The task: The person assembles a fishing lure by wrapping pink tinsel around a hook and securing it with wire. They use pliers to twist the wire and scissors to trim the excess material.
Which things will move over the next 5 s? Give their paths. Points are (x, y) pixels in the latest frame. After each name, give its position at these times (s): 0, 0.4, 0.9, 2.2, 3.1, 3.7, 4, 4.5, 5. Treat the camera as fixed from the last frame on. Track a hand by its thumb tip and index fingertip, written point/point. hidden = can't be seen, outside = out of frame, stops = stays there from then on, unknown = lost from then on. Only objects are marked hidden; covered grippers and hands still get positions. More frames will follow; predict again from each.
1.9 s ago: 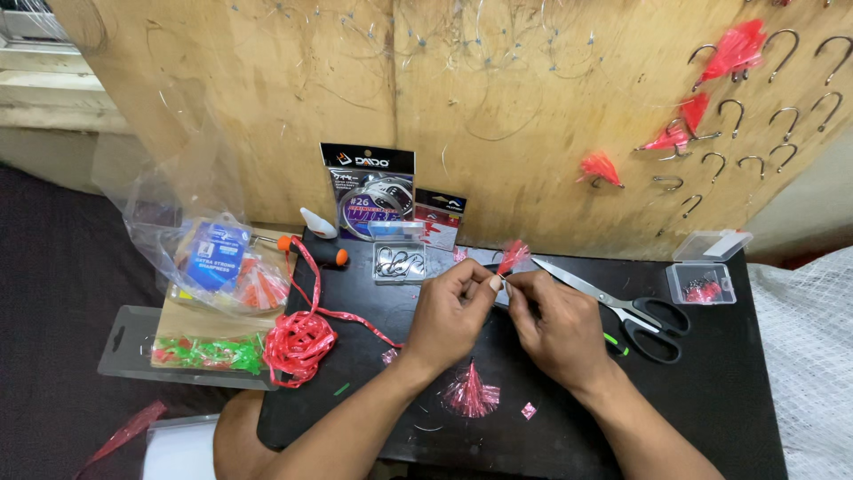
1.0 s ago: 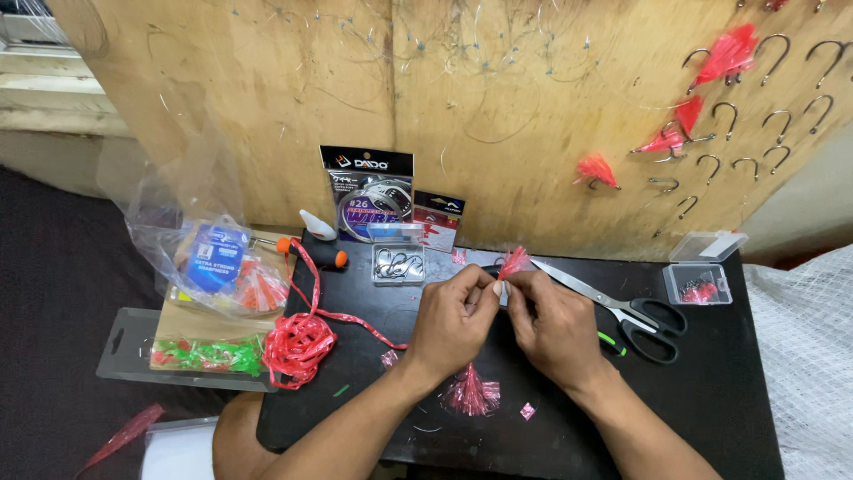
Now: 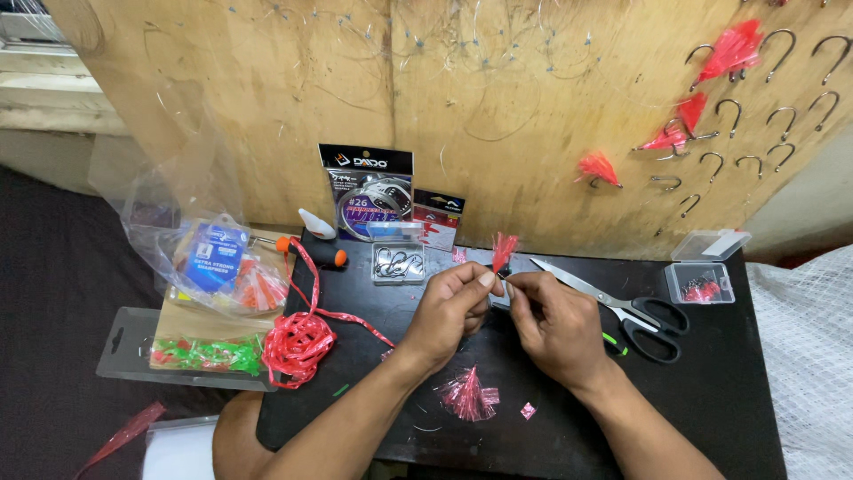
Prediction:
thin metal needle: (505, 280) (504, 282) (504, 280) (503, 283) (545, 255) (505, 281) stops
right hand: (512, 288)/(509, 284) (513, 290)/(507, 285) (515, 289)/(509, 285) (510, 287)/(506, 284) (556, 260)/(555, 256) (513, 287)/(509, 283) stops

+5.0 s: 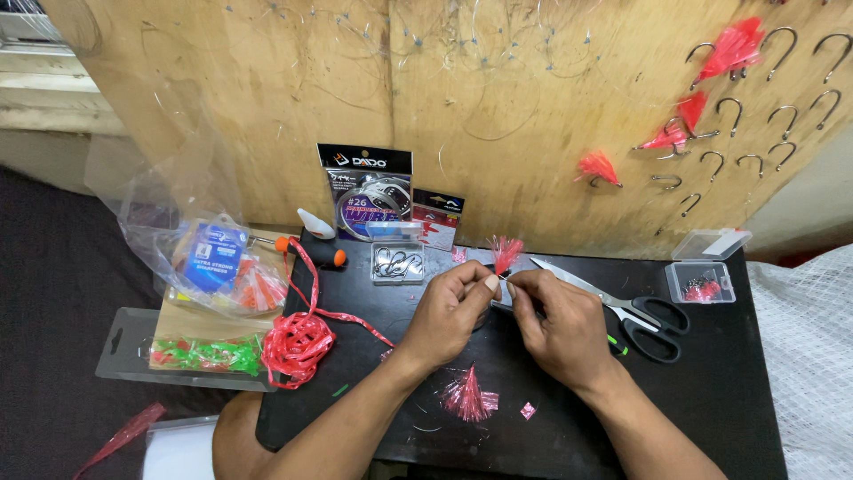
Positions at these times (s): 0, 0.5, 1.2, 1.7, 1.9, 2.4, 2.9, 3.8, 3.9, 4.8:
fanned pink tinsel tassel: (467, 396) (464, 398) (469, 398) (468, 388) (468, 388) (471, 378) (473, 376) (472, 376) (472, 375) (481, 370)
thin metal needle: (505, 280) (524, 269) (547, 255) (526, 276) (515, 278) (511, 279) (506, 279) (503, 280) (503, 280) (536, 260)
left hand: (497, 284)/(503, 299) (501, 286)/(509, 298) (502, 287)/(506, 297) (495, 279)/(494, 282) (496, 282)/(495, 285) (490, 281)/(490, 282) (494, 285)/(490, 292) (492, 286)/(488, 298) (491, 286)/(487, 302) (499, 298)/(490, 313)
right hand: (516, 288)/(510, 284) (514, 287)/(508, 283) (563, 255)/(561, 250) (531, 281)/(531, 279) (516, 287)/(514, 285) (517, 287)/(513, 288) (510, 289)/(507, 290) (509, 292)/(507, 288) (509, 291)/(507, 288) (543, 266)/(545, 265)

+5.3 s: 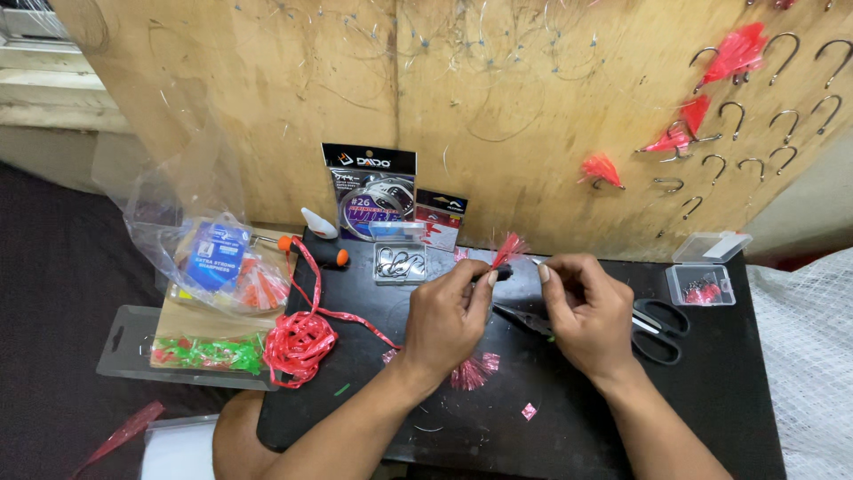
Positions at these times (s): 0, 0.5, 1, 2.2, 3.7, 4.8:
pink tinsel hook lure: (505, 253) (512, 259) (510, 260) (513, 277) (517, 266) (508, 259)
fanned pink tinsel tassel: (469, 373) (463, 386) stops
thin metal needle: (536, 261) (517, 276) (514, 276) hidden hidden (518, 280)
left hand: (491, 275)/(493, 279) (500, 282)/(502, 290) (501, 284)/(503, 292) (512, 300)/(513, 307) (505, 289)/(509, 294) (499, 277)/(506, 284)
right hand: (549, 267)/(546, 268) (524, 285)/(520, 282) (524, 284)/(518, 279) (524, 283)/(520, 279) (533, 274)/(529, 274) (518, 287)/(517, 285)

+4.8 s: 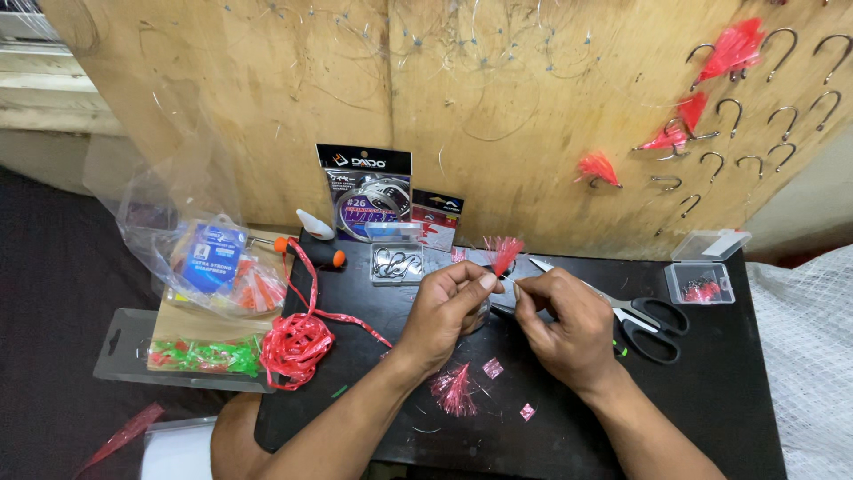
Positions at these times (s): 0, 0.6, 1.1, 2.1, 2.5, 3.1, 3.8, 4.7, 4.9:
pink tinsel hook lure: (504, 259) (499, 261) (519, 276) (501, 257) (495, 258) (510, 267) (506, 258) (513, 262) (519, 267)
thin metal needle: (513, 280) (506, 280) (538, 251) (507, 279) (505, 281) (515, 280) (527, 279) hidden hidden
left hand: (495, 277)/(502, 284) (493, 281)/(499, 288) (510, 297)/(512, 299) (490, 279)/(498, 287) (492, 281)/(498, 292) (504, 290)/(508, 295) (501, 282)/(504, 285) (503, 285)/(505, 288) (507, 291)/(508, 296)
right hand: (513, 287)/(513, 285) (515, 286)/(511, 284) (548, 259)/(548, 257) (514, 288)/(510, 286) (512, 285)/(509, 285) (516, 282)/(516, 282) (528, 285)/(530, 286) (517, 287)/(513, 286) (528, 280)/(526, 279)

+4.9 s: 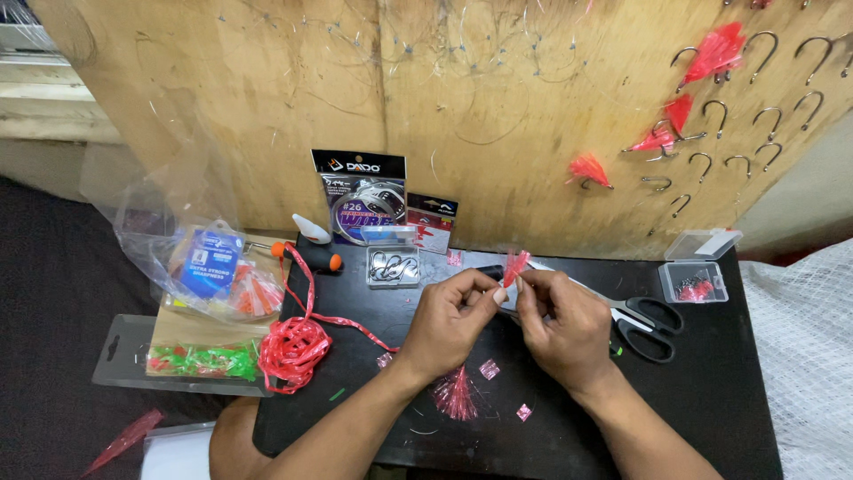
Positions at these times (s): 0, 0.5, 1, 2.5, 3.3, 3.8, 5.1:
pink tinsel hook lure: (513, 269) (501, 257) (500, 255) (500, 259) (502, 259) (508, 263) (498, 260)
thin metal needle: hidden (532, 264) (506, 278) (526, 261) (516, 277) hidden (499, 283)
left hand: (502, 293)/(503, 297) (491, 281)/(495, 283) (491, 279)/(488, 277) (496, 287)/(494, 283) (489, 279)/(480, 276) (496, 288)/(489, 281) (487, 281)/(491, 292)
right hand: (523, 282)/(521, 280) (546, 274)/(543, 273) (513, 284)/(511, 284) (537, 266)/(537, 265) (524, 278)/(521, 280) (518, 277)/(517, 276) (506, 290)/(506, 288)

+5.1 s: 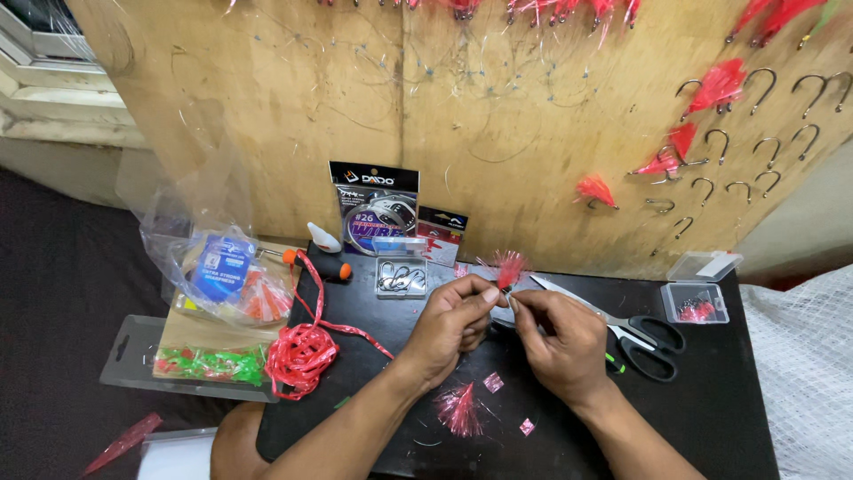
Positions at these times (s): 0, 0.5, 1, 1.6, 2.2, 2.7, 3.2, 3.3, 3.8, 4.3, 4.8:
thin metal needle: (508, 296) (505, 295) (508, 294) (521, 286) (534, 277) (508, 295) (507, 297) (515, 293) (551, 274) (513, 293) hidden
right hand: (514, 303)/(514, 301) (513, 304)/(514, 301) (516, 302)/(515, 300) (521, 300)/(517, 298) (541, 285)/(541, 280) (517, 303)/(514, 299) (515, 303)/(515, 300) (517, 305)/(515, 300) (565, 271)/(565, 268) (521, 304)/(518, 296) (520, 302)/(515, 295)

